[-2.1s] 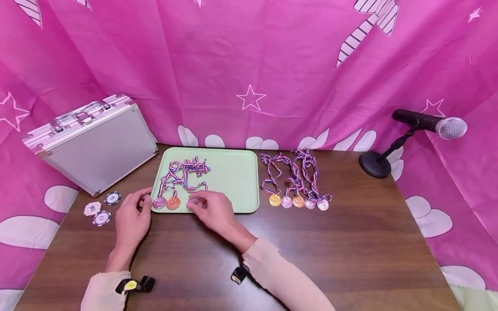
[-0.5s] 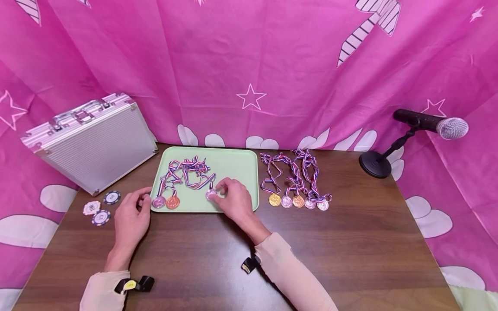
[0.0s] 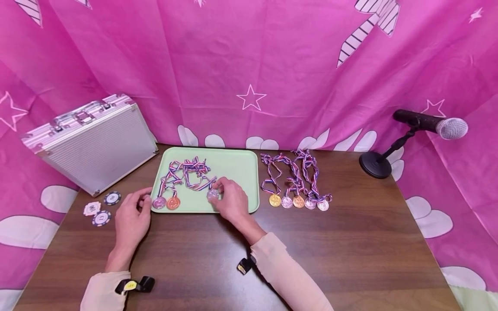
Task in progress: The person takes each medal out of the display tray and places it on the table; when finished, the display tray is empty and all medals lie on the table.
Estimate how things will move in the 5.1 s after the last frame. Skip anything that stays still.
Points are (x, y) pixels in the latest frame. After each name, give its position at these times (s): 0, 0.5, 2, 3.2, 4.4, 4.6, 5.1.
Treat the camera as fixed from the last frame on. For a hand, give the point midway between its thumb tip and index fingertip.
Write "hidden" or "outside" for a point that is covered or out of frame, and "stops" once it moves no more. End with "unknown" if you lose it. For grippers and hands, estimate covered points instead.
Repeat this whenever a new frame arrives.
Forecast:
silver medal with striped ribbon: (213, 196) (217, 182) (345, 147) (334, 203) stops
right hand: (205, 193) (212, 176) (341, 144) (326, 198) (280, 191) (257, 192) (214, 201)

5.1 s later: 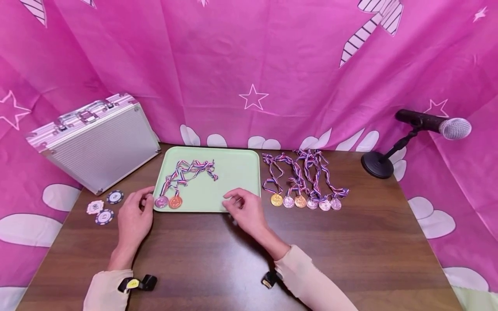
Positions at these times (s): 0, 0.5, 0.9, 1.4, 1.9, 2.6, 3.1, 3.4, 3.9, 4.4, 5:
bronze medal with striped ribbon: (176, 202) (176, 202) (175, 202) (188, 203) (219, 203) (227, 199) (234, 171) (272, 150) (360, 124) (354, 177) (351, 201)
right hand: (216, 200) (186, 200) (174, 199) (181, 198) (210, 197) (219, 194) (228, 167) (267, 146) (351, 121) (347, 173) (344, 196)

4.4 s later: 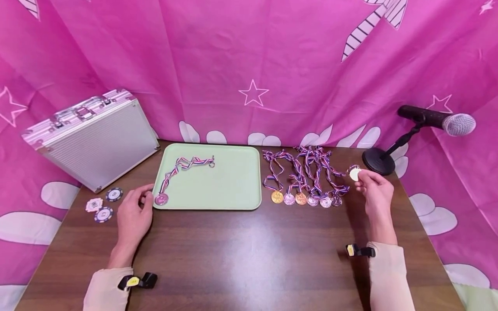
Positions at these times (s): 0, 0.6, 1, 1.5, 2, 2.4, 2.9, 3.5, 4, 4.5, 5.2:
bronze medal with striped ribbon: (356, 175) (352, 198) (347, 202) stops
silver medal with striped ribbon: (161, 199) (161, 199) (161, 199) (161, 199) (161, 199) (161, 199) (161, 199) (161, 199) (161, 200) (179, 199) (211, 194)
right hand: (348, 170) (345, 194) (340, 197) (345, 191) (311, 187) (270, 190) (218, 199) (180, 198) (163, 197) (174, 195) (202, 191)

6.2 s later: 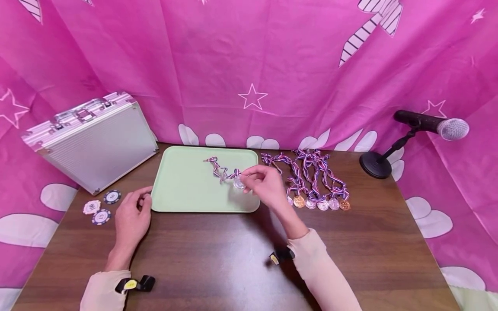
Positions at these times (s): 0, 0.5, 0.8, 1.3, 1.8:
silver medal with striped ribbon: (240, 181) (285, 166) (346, 132) (353, 157) (358, 193)
right hand: (233, 177) (281, 159) (340, 127) (348, 154) (351, 190)

